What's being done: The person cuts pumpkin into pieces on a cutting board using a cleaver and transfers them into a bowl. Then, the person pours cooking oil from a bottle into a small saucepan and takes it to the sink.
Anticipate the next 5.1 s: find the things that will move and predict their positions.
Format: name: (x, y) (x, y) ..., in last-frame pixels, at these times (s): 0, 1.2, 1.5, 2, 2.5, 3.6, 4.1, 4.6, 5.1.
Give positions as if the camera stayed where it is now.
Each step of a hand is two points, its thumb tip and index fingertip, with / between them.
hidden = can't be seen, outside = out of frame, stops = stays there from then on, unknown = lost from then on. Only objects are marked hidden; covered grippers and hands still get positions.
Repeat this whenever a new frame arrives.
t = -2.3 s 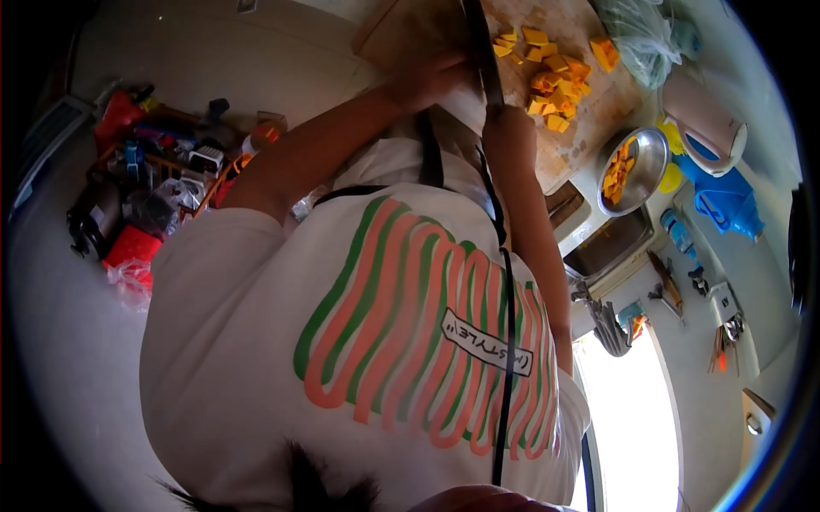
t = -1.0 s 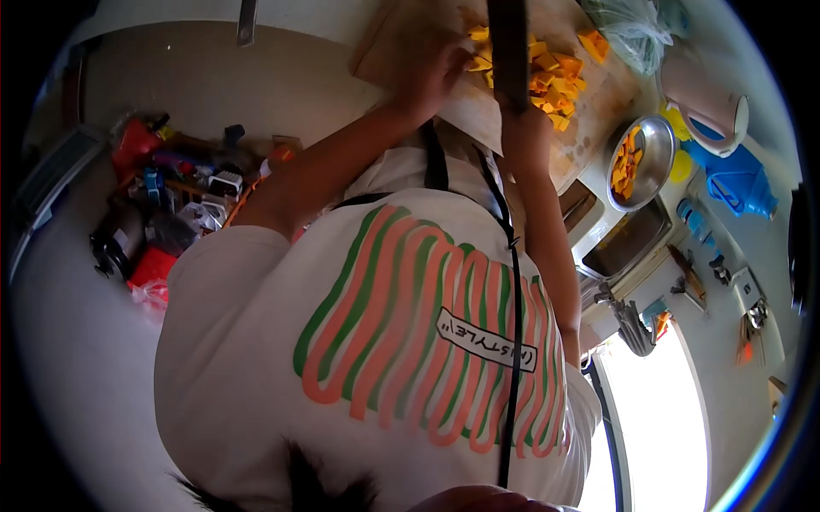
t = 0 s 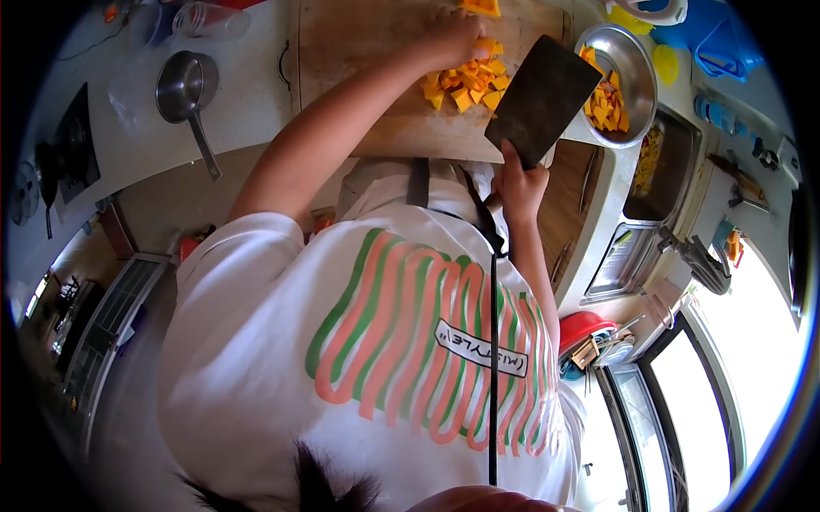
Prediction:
steel cleaver with wooden handle: (541, 102) (420, 93) (419, 95) (402, 78) (418, 92) (404, 86) (420, 86) (418, 87) (410, 73)
orange pumpkin wedge: (484, 49) (401, 94) stops
left hand: (481, 44)/(478, 26) (400, 109)/(392, 93) (402, 108)/(401, 98) (401, 112)/(396, 105) stops
right hand: (506, 144)/(502, 163) (445, 139)/(452, 143) (451, 142)/(458, 147) (433, 121)/(448, 130) (444, 137)/(456, 148) (435, 129)/(443, 137) (443, 131)/(455, 138) (440, 133)/(450, 139) (430, 116)/(446, 124)

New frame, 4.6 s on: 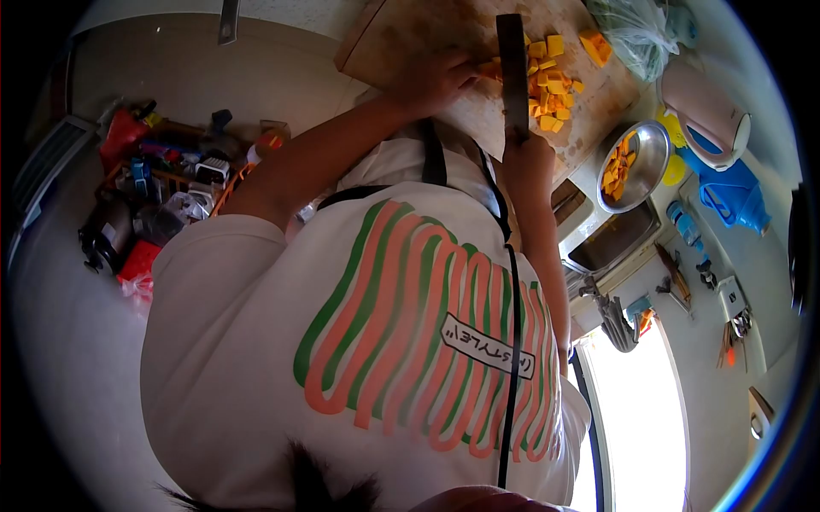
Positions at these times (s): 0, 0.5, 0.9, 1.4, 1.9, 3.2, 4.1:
steel cleaver with wooden handle: (514, 77) (512, 59) (511, 86) (518, 73) (499, 81) (505, 62) (591, 160)
left hand: (475, 85)/(471, 77) (477, 82)/(477, 75) (474, 85)/(474, 76) (474, 84)/(470, 75) (471, 85)/(470, 77) (478, 89)/(489, 71) (602, 57)/(618, 46)
right hand: (510, 130)/(509, 137) (506, 107)/(509, 120) (504, 137)/(508, 150) (515, 122)/(514, 131) (503, 135)/(503, 142) (509, 116)/(515, 122) (550, 181)/(535, 202)

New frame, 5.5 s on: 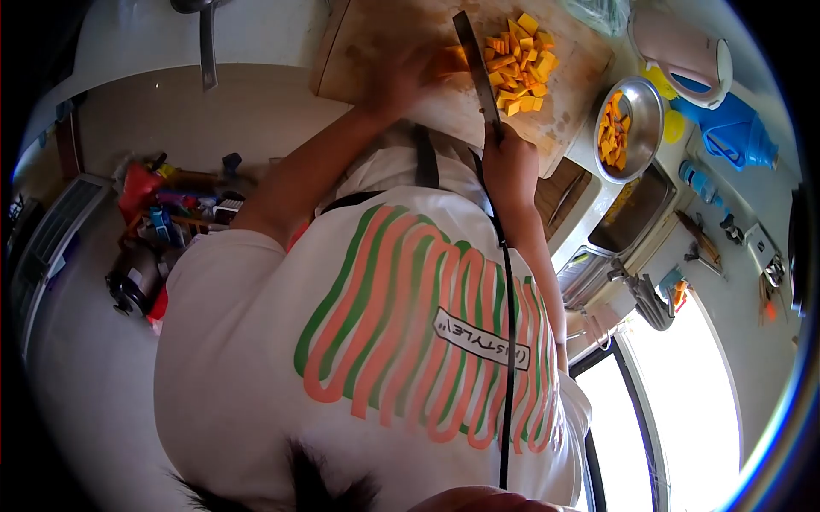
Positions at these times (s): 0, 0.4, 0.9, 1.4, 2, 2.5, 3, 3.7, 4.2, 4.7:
steel cleaver with wooden handle: (477, 69) (468, 71) (461, 62) (476, 61) (459, 50) (464, 75) (456, 40) (455, 63) (458, 54) (440, 53)
orange pumpkin chunk: (454, 59) (453, 60) (444, 63) (446, 62) (442, 65) (443, 65) (440, 69) (438, 64) stops
left hand: (443, 75)/(440, 49) (439, 75)/(436, 48) (434, 80)/(428, 57) (439, 81)/(436, 56) (437, 81)/(434, 57) (438, 84)/(435, 59) (440, 84)/(435, 60) (435, 88)/(433, 77) stops
right hand: (488, 126)/(489, 132) (481, 130)/(483, 141) (476, 116)/(482, 132) (483, 115)/(491, 129) (466, 94)/(481, 108) (480, 132)/(483, 139) (461, 82)/(477, 99) (472, 116)/(478, 127) (466, 99)/(474, 106) (465, 105)/(468, 116)

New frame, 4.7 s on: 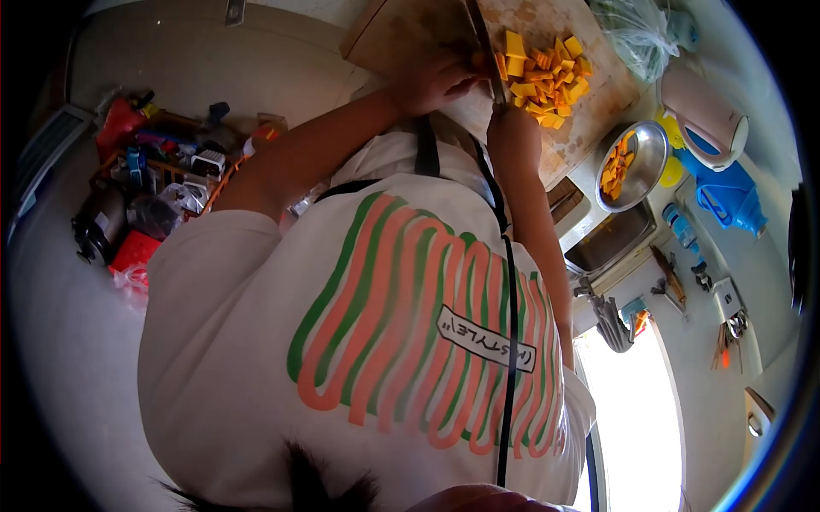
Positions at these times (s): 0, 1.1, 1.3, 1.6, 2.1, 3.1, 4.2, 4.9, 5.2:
steel cleaver with wooden handle: (487, 51) (510, 56) (512, 75) (495, 70) (501, 67) (601, 108) (554, 154) (560, 160) (558, 104)
pile of diced pumpkin: (551, 81) (551, 81) (551, 81) (551, 81) (551, 81) (551, 81) (592, 108) (542, 92) (551, 87)
left hand: (472, 86)/(480, 74) (470, 82)/(476, 74) (472, 83)/(477, 73) (469, 84)/(471, 75) (473, 82)/(477, 70) (528, 109)/(524, 80) (579, 130)/(599, 99) (568, 83)/(578, 82) (572, 112)/(600, 86)
right hand: (498, 109)/(496, 119) (508, 102)/(508, 106) (506, 126)/(510, 137) (497, 125)/(498, 134) (505, 119)/(507, 127) (562, 132)/(558, 150) (556, 200)/(586, 189) (548, 181)/(536, 196) (542, 125)/(524, 130)

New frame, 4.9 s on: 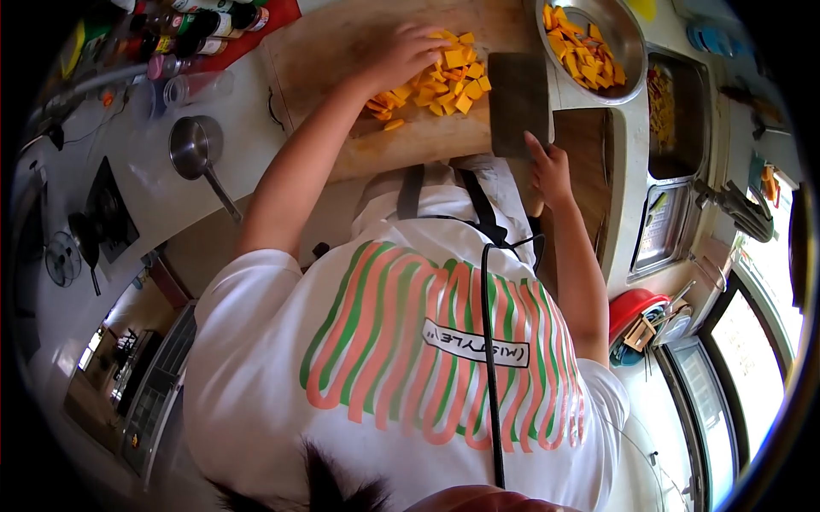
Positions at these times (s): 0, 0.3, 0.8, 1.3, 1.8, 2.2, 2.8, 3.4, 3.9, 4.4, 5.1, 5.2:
steel cleaver with wooden handle: (520, 108) (463, 72) (457, 40) (651, 59) (652, 69) (643, 48) (492, 40) (418, 53) (417, 53) (636, 42) (670, 80) (671, 80)
pile of diced pumpkin: (442, 79) (437, 70) (434, 30) (626, 24) (609, 36) stops
small heap of diced pumpkin: hidden hidden (384, 96) (384, 96) (384, 96) (384, 96) (389, 77) (390, 54) (394, 52) (617, 20) (614, 42) hidden
left hand: (437, 55)/(447, 42) (454, 74)/(440, 31) (470, 45)/(455, 12) (649, 56)/(653, 25) (665, 82)/(674, 51) (568, 75)/(558, 47) (417, 84)/(375, 64) (411, 61)/(386, 42) (411, 51)/(384, 35) (632, 44)/(629, 11) (614, 56)/(626, 36) (558, 41)/(558, 17)
right hand: (528, 137)/(534, 158) (467, 102)/(469, 117) (461, 84)/(463, 111) (643, 97)/(629, 117) (666, 102)/(653, 125) (654, 86)/(650, 111) (509, 60)/(525, 90) (432, 83)/(445, 102) (437, 82)/(442, 93) (629, 87)/(634, 119) (671, 114)/(669, 134) (674, 114)/(672, 131)

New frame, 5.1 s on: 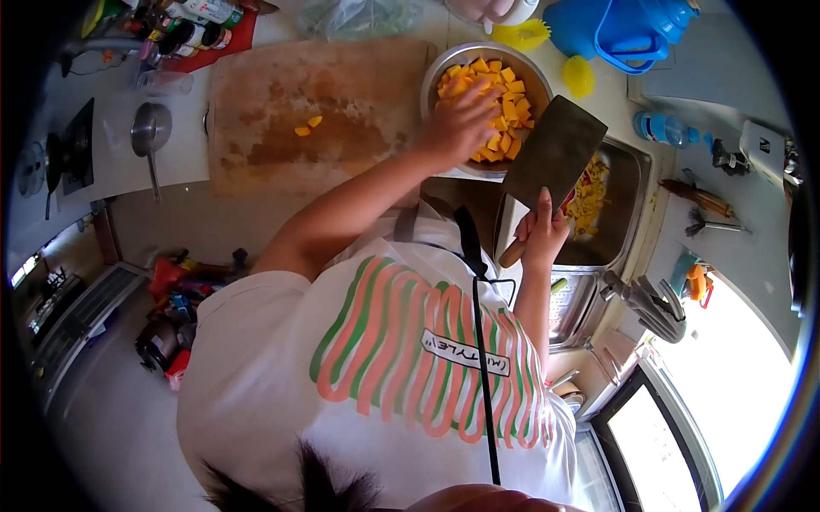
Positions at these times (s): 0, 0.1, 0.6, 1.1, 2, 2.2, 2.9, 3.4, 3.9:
steel cleaver with wooden handle: (555, 156) (558, 157) (588, 175) (562, 146) (561, 126) (586, 142) (564, 304) (522, 301) (524, 306)
left hand: (488, 127)/(504, 107) (427, 108)/(431, 85) (327, 116)/(315, 124) (334, 122)/(323, 133) (347, 123)/(333, 133) (385, 90)/(381, 100) (502, 114)/(514, 72) (487, 76)/(504, 91) (443, 103)/(456, 118)
right hand: (546, 193)/(538, 213) (551, 193)/(545, 211) (579, 201)/(570, 215) (560, 167)/(554, 184) (569, 164)/(567, 163) (589, 186)/(586, 189) (544, 319)/(541, 321) (532, 322)/(524, 324) (507, 344)/(517, 345)

